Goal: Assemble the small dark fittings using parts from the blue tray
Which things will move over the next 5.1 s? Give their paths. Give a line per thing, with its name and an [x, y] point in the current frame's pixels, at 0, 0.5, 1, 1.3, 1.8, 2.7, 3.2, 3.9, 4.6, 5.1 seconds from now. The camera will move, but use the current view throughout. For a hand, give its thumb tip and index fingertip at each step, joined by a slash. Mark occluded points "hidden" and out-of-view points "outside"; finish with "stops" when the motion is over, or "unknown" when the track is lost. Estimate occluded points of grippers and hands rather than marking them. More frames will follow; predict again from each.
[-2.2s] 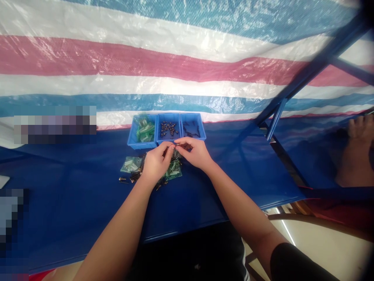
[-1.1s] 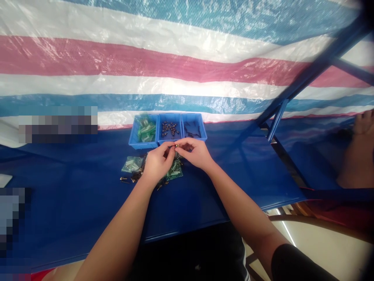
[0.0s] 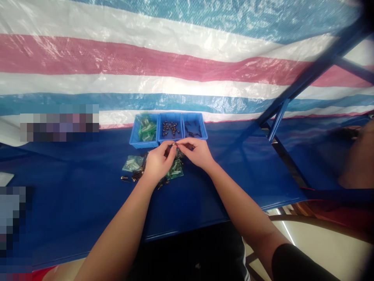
small black and brass fitting: [176, 144] [176, 144] [178, 147] [180, 147] [184, 143] [180, 145] [178, 146] stops
left hand: [175, 148]/[175, 145] [176, 149]/[176, 145] [174, 148]/[173, 152] [175, 148]/[174, 152] [175, 148]/[174, 153] [175, 149]/[174, 153] [175, 148]/[174, 143] stops
right hand: [179, 146]/[175, 144] [179, 146]/[176, 145] [181, 148]/[181, 150] [182, 148]/[182, 148] [186, 145]/[183, 144] [185, 151]/[185, 152] [181, 148]/[180, 148] [180, 144]/[182, 143] [179, 147]/[177, 144] [180, 146]/[177, 145]

